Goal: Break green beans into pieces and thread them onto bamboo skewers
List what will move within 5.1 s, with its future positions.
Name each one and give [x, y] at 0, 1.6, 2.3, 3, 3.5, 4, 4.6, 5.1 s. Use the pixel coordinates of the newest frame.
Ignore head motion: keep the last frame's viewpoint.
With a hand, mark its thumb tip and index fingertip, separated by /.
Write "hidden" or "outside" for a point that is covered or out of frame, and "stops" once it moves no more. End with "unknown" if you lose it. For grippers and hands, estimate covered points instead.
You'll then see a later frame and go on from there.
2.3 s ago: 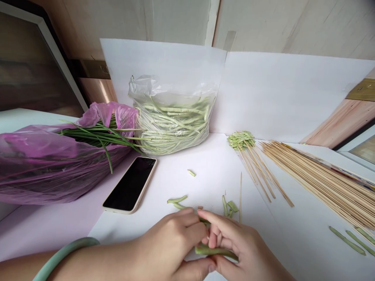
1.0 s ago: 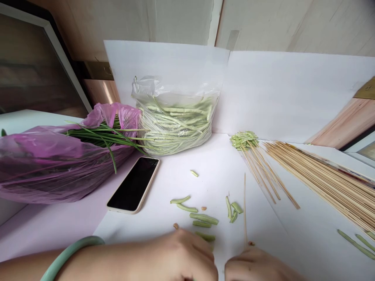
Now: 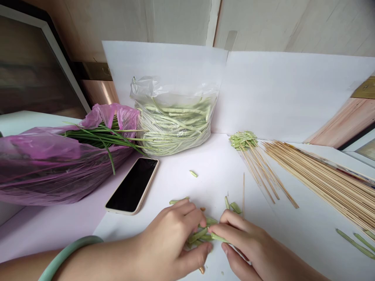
short green bean length: [218, 237] [227, 264] [213, 221] [213, 240] [215, 249] [218, 262] [203, 222] [196, 226]
left hand: [204, 246]/[205, 236] outside [197, 209]/[202, 215] [215, 244]/[205, 250] outside [218, 269]/outside [197, 226]/[203, 237] [194, 233]/[205, 227]
right hand: [229, 240]/[217, 247] [225, 250]/[247, 276] [232, 228]/[209, 213] [214, 242]/[226, 263] [213, 273]/outside unknown

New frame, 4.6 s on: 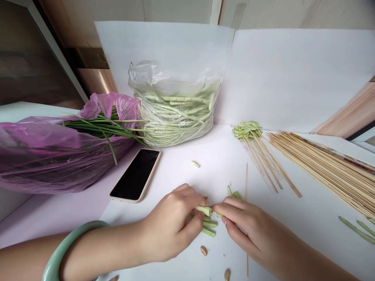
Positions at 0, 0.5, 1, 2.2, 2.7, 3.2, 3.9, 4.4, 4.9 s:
short green bean length: [205, 210] [199, 214] hidden hidden hidden hidden hidden hidden hidden
brown bean seed: [227, 275] hidden hidden outside [208, 265] [195, 265] [178, 263] stops
left hand: [200, 213]/[206, 224] [197, 220]/[207, 215] [195, 204]/[202, 203] outside unknown

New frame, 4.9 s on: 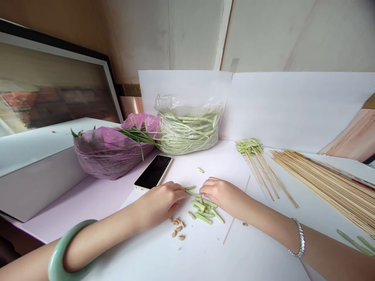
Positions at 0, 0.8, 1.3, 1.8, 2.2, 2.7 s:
long green bean: hidden hidden hidden [192, 104] [190, 75] [191, 67]
left hand: [182, 203]/[189, 208] [188, 192]/[194, 191] [188, 192]/[185, 195] [196, 216]/[192, 211] [194, 213]/[184, 213] [193, 218]/[181, 216]
right hand: [207, 190]/[204, 201] [209, 145]/[203, 146] [180, 104]/[179, 102] [185, 104]/[185, 102] [188, 77]/[189, 74] [190, 63]/[192, 67]

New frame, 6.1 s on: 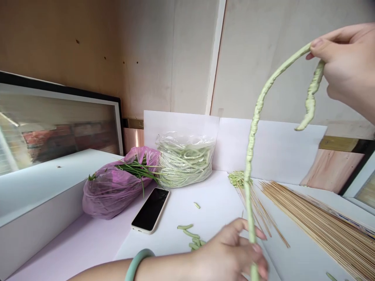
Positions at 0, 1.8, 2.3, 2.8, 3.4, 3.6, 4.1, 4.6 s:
long green bean: [254, 129] hidden hidden [218, 188] [245, 218] [245, 216] [239, 211] [246, 217]

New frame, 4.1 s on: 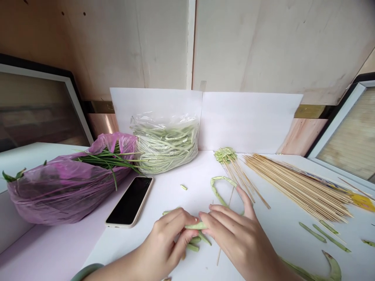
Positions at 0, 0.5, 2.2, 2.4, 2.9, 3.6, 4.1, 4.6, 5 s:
long green bean: [226, 187] [233, 193] [231, 216] [231, 210] [239, 210] [241, 218] [241, 220] [241, 221] [233, 208]
left hand: [194, 231]/[197, 233] [202, 240]/[196, 244] outside [189, 212]/[178, 229] [184, 217]/[195, 217] [195, 227]/[194, 229] [204, 265]/[188, 273] outside [187, 215]/[189, 221]
right hand: [207, 219]/[200, 220] [208, 229]/[200, 237] unknown

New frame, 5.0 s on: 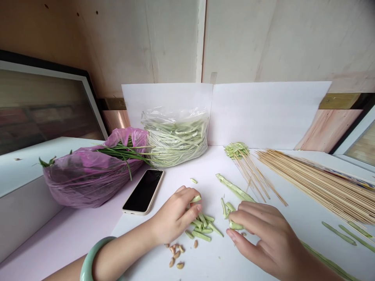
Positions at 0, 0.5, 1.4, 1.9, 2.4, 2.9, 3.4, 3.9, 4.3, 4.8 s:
long green bean: [249, 200] [248, 204] [267, 218] [273, 220] [272, 219] [291, 237] [281, 226] [286, 226] [290, 231] [291, 237]
left hand: [200, 206]/[201, 211] [197, 215]/[213, 198] [216, 233]/[208, 232] [218, 260]/[204, 271] unknown
right hand: [233, 223]/[236, 234] [231, 222]/[217, 223] [218, 224]/[214, 237] [208, 245]/[220, 262] [217, 268]/outside [231, 215]/[234, 228] [231, 224]/[204, 208] [219, 216]/[223, 229] [216, 218]/[216, 233] [220, 237]/[225, 255]

